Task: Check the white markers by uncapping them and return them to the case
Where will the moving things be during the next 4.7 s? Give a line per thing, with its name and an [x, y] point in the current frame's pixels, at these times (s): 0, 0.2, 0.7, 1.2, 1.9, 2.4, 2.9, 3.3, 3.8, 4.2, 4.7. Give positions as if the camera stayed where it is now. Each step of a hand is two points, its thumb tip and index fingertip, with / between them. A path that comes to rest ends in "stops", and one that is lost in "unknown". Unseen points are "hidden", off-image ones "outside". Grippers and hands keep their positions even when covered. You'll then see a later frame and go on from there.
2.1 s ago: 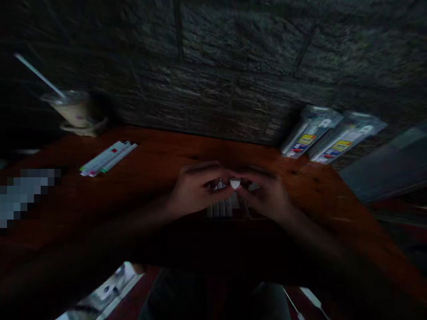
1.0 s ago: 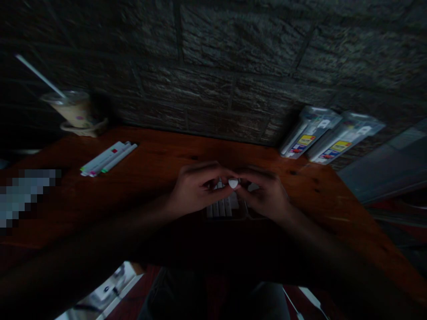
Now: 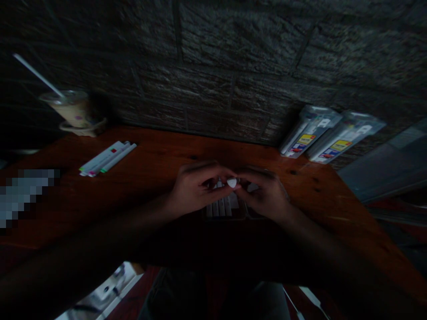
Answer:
white marker with purple band: [232, 183] [232, 182] [232, 183] [232, 184] [232, 183] [232, 159] [241, 179] [239, 189] [252, 165] [238, 166] [233, 181]
left hand: [236, 188]/[235, 178] [235, 188]/[235, 178] [236, 188]/[234, 178] [236, 189]/[234, 178] [236, 189]/[235, 179] [224, 153]/[219, 158] [234, 184]/[235, 178] [235, 186]/[236, 181] [234, 182]/[235, 177] [233, 177]/[236, 170] [237, 186]/[242, 175]
right hand: [234, 184]/[228, 181] [233, 185]/[228, 182] [233, 185]/[229, 182] [232, 186]/[228, 182] [233, 185]/[227, 182] [240, 169]/[239, 173] [237, 186]/[241, 180] [235, 192]/[237, 186] [258, 158]/[259, 172] [253, 158]/[251, 157] [232, 180]/[227, 169]

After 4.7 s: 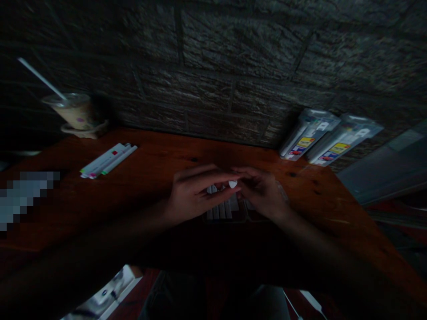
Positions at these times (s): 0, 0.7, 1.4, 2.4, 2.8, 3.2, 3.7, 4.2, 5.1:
white marker with purple band: [234, 184] [229, 170] [238, 160] [241, 185] [237, 189] [236, 194] [235, 189] [232, 185] [234, 184]
left hand: [238, 189]/[242, 178] [227, 172]/[228, 164] [224, 162]/[222, 161] [226, 176]/[229, 183] [227, 183]/[229, 188] [233, 201]/[235, 203] [238, 225]/[237, 221] [237, 224]/[235, 222] [238, 223]/[238, 223]
right hand: [232, 182]/[227, 172] [235, 179]/[237, 173] [255, 157]/[256, 154] [239, 168]/[239, 158] [236, 172]/[235, 163] [233, 177]/[231, 169] [232, 178]/[232, 169] [234, 184]/[227, 173] [236, 186]/[224, 180]

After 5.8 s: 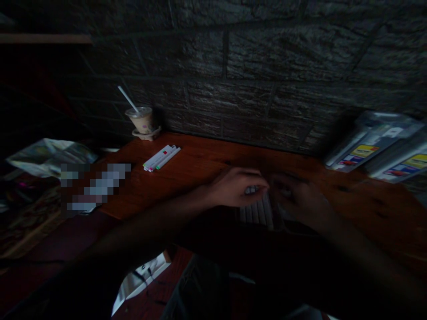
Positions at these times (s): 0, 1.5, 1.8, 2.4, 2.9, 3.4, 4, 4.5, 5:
white marker with pink end: [163, 158] [187, 149] [251, 148] [281, 172] [283, 175] [288, 174] [284, 172] [305, 182] [300, 198]
left hand: [263, 191]/[268, 192] [190, 154]/[187, 148] [244, 151]/[245, 156] [270, 172]/[274, 176] [265, 170]/[270, 169] [267, 171]/[269, 171] [264, 173]/[267, 168] [279, 198]/[281, 191] [279, 184]/[287, 184]
right hand: [272, 187]/[265, 180] [274, 182]/[263, 177] [278, 176]/[272, 164] [297, 166]/[288, 161] [296, 176]/[293, 176] [297, 178]/[294, 173] [294, 179]/[292, 173] [299, 180]/[292, 177] [287, 193]/[286, 209]

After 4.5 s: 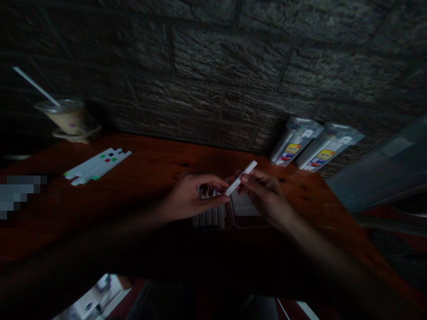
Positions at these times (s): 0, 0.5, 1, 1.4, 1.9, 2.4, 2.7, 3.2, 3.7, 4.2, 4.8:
white marker with pink end: [240, 180] [235, 196] [235, 200] [232, 193] [234, 189] [235, 184] [234, 183] [230, 184] [228, 187] [226, 191] [223, 176]
left hand: [227, 197]/[228, 189] [223, 184]/[232, 183] [222, 193]/[230, 192] [219, 184]/[224, 187] [222, 195]/[225, 186] [222, 177]/[225, 175] [221, 182]/[225, 177] [222, 183]/[220, 182] [224, 189]/[225, 186] [227, 194]/[230, 192] [216, 171]/[219, 171]
right hand: [241, 177]/[236, 175] [231, 192]/[231, 207] [230, 199]/[231, 203] [233, 195]/[234, 198] [237, 190]/[238, 191] [238, 182]/[239, 185] [238, 182]/[238, 185] [235, 186]/[233, 183] [232, 190]/[231, 186] [227, 197]/[229, 191] [237, 182]/[235, 179]

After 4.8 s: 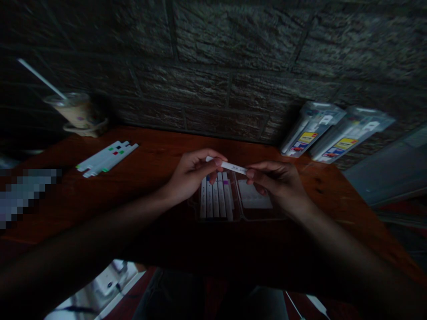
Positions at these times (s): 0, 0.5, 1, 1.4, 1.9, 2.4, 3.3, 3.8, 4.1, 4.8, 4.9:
white marker with pink end: [232, 167] [231, 160] [231, 161] [235, 163] [243, 161] [246, 167] [242, 172] [240, 179] [239, 181] [233, 167] [232, 164]
left hand: [225, 161]/[227, 162] [216, 153]/[218, 153] [217, 153]/[219, 153] [224, 162]/[228, 158] [221, 162]/[234, 154] [225, 168]/[239, 161] [228, 172]/[231, 167] [235, 183]/[231, 179] [235, 185]/[236, 181] [223, 162]/[226, 161] [219, 159]/[223, 158]
right hand: [247, 173]/[245, 170] [255, 168]/[249, 159] [251, 172]/[248, 160] [253, 164]/[252, 168] [262, 153]/[261, 162] [260, 155]/[260, 164] [245, 176]/[244, 172] [238, 184]/[238, 178] [238, 187]/[238, 181] [246, 173]/[245, 168] [248, 171]/[246, 166]

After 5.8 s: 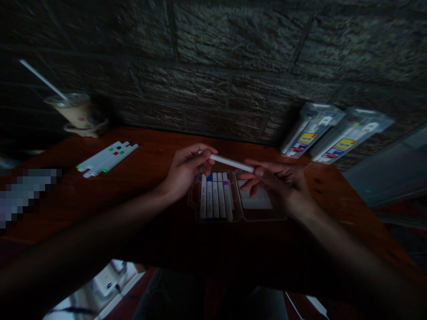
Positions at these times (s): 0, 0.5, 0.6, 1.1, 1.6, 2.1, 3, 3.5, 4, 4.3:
white marker with pink end: [231, 163] [234, 162] [236, 161] [242, 159] [245, 162] [245, 162] [242, 167] [237, 182] [234, 177] [233, 171]
left hand: [213, 153]/[217, 153] [219, 156]/[223, 155] [220, 156]/[223, 155] [221, 162]/[231, 151] [227, 170]/[235, 156] [227, 165]/[232, 160] [228, 169]/[229, 167] [236, 185]/[237, 184] [233, 177]/[235, 176] [226, 166]/[229, 167]
right hand: [254, 170]/[245, 161] [253, 164]/[251, 161] [258, 161]/[256, 158] [265, 156]/[265, 157] [262, 157]/[265, 161] [266, 155]/[266, 157] [252, 168]/[254, 168] [236, 190]/[239, 186] [240, 185]/[241, 180] [245, 178]/[245, 175]

